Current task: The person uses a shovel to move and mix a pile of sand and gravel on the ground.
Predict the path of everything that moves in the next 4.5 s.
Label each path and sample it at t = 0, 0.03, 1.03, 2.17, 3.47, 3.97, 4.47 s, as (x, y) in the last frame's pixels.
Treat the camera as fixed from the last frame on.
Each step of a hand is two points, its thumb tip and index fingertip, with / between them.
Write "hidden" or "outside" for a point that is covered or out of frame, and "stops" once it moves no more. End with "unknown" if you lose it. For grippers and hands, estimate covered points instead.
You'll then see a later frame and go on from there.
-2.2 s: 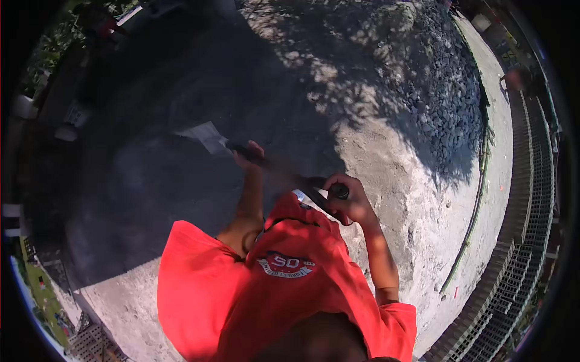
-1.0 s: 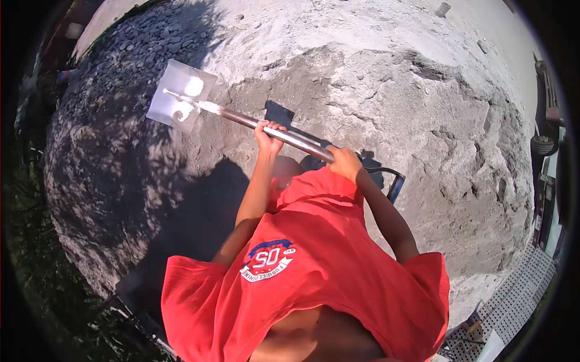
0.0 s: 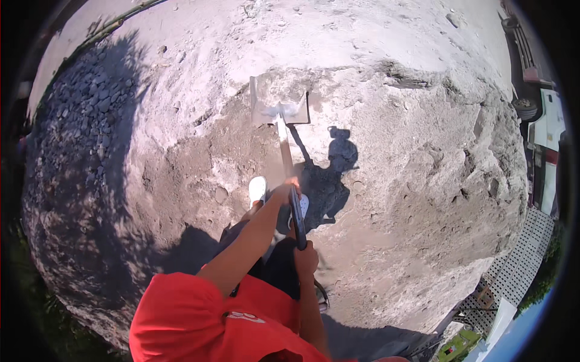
metal shovel with D-handle: (288, 167) (285, 166) (200, 297) outside (322, 253) (390, 194) (364, 130)
left hand: (298, 183)/(295, 187) (293, 186)/(291, 190) (212, 282)/(216, 283) outside (331, 250)/(326, 253) (386, 200)/(381, 203) (364, 117)/(359, 119)
right hand: (297, 247)/(305, 246) (296, 251)/(304, 249) (282, 296)/(281, 282) (256, 348)/(252, 344) (334, 320)/(343, 316) (376, 286)/(384, 287) (363, 186)/(373, 186)

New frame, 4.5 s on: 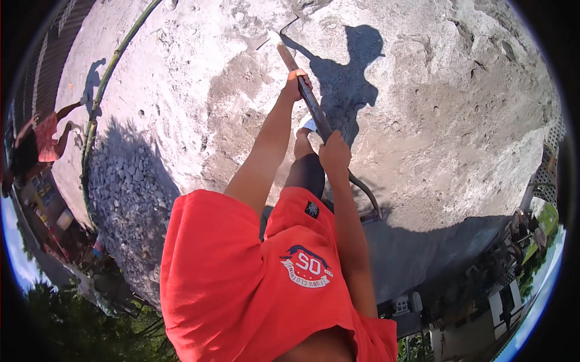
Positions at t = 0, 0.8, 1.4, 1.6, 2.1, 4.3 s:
metal shovel with D-handle: (305, 91) (312, 127) (345, 183) (369, 206) (402, 241) (403, 266)
left hand: (305, 72)/(302, 77) (321, 123)/(317, 126) (346, 169)/(344, 170) (374, 177)/(372, 177) (402, 229)/(401, 227) (428, 236)/(427, 236)
right hand: (325, 146)/(335, 140) (340, 196)/(344, 194) (338, 232)/(341, 231) (352, 247)/(351, 245) (357, 266)/(356, 263) (379, 289)/(379, 287)

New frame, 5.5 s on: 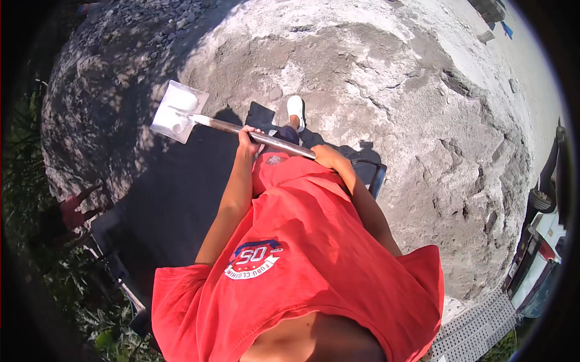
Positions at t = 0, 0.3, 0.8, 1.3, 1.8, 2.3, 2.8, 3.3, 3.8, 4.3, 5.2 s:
metal shovel with D-handle: (249, 134) (320, 84) (399, 83) (395, 54) (353, 31) (218, 64) (164, 172) (160, 280) (187, 308) (212, 245) (288, 106)
left hand: (252, 128)/(251, 129) (329, 90)/(329, 93) (402, 95)/(398, 102) (396, 62)/(394, 65) (364, 40)/(364, 43) (225, 31)/(224, 36) (168, 158)/(171, 158) (160, 276)/(161, 275) (188, 307)/(191, 307) (209, 240)/(210, 240) (299, 108)/(297, 110)
right hand: (312, 160)/(313, 157) (342, 148)/(351, 147) (393, 130)/(398, 142) (400, 86)/(406, 92) (372, 94)/(380, 95) (298, 105)/(304, 94) (216, 132)/(213, 123) (151, 250)/(145, 254) (183, 287)/(177, 291) (229, 230)/(229, 225) (308, 169)/(317, 171)

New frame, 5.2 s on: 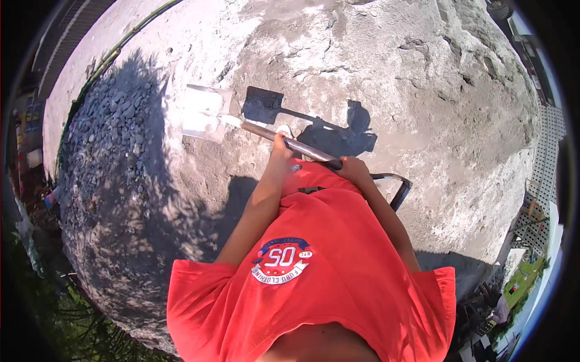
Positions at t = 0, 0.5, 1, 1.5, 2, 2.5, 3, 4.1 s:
metal shovel with D-handle: (276, 138) (360, 62) (377, 33) (376, 35) (347, 104) (326, 204) (372, 238) (368, 304)
left hand: (285, 131)/(285, 134) (368, 72)/(367, 75) (384, 34)/(383, 36) (398, 41)/(398, 45) (376, 115)/(374, 114) (342, 185)/(347, 182) (388, 233)/(387, 230) (360, 301)/(361, 298)
right hand: (334, 171)/(341, 166) (367, 119)/(379, 126) (386, 66)/(391, 73) (387, 84)/(390, 90) (390, 140)/(399, 137) (382, 154)/(374, 135) (380, 179)/(368, 169) (376, 288)/(371, 281)

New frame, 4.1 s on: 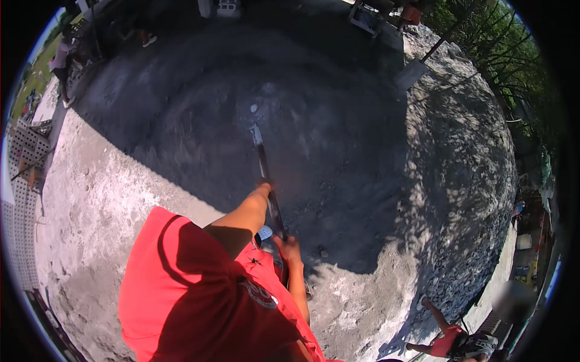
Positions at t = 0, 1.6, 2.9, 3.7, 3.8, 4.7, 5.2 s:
metal shovel with D-handle: (266, 179) (319, 309) outside outside outside outside outside
left hand: (275, 175)/(272, 177) (325, 294)/(324, 293) outside outside outside outside outside
right hand: (274, 237)/(279, 241) (303, 335)/(297, 338) outside outside outside outside outside

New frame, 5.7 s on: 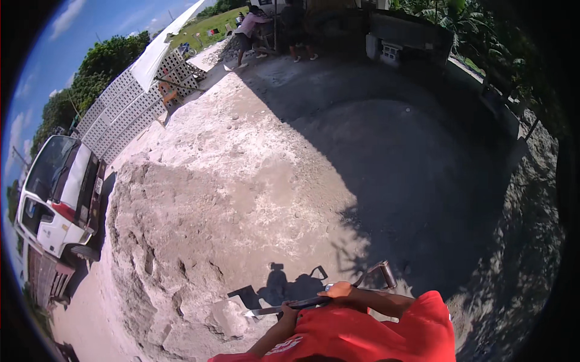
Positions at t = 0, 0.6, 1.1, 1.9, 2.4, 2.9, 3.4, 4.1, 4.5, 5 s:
metal shovel with D-handle: (288, 308) (325, 227) (359, 193) (397, 129) (335, 173) (318, 255) (312, 274) (221, 261) (173, 252) (153, 262)
left hand: (277, 299)/(282, 299) (333, 230)/(330, 233) (364, 202)/(362, 203) (395, 135)/(394, 137) (322, 179)/(325, 181) (317, 252)/(318, 254) (307, 273)/(310, 270) (228, 253)/(229, 255) (180, 247)/(181, 249) (149, 264)/(152, 263)
right hand: (334, 299)/(320, 294) (354, 261)/(359, 250) (370, 232)/(376, 221) (408, 136)/(404, 137) (376, 171)/(374, 170) (357, 207)/(353, 209) (331, 226)/(329, 225) (251, 230)/(250, 225) (199, 235)/(200, 230) (178, 248)/(182, 244)

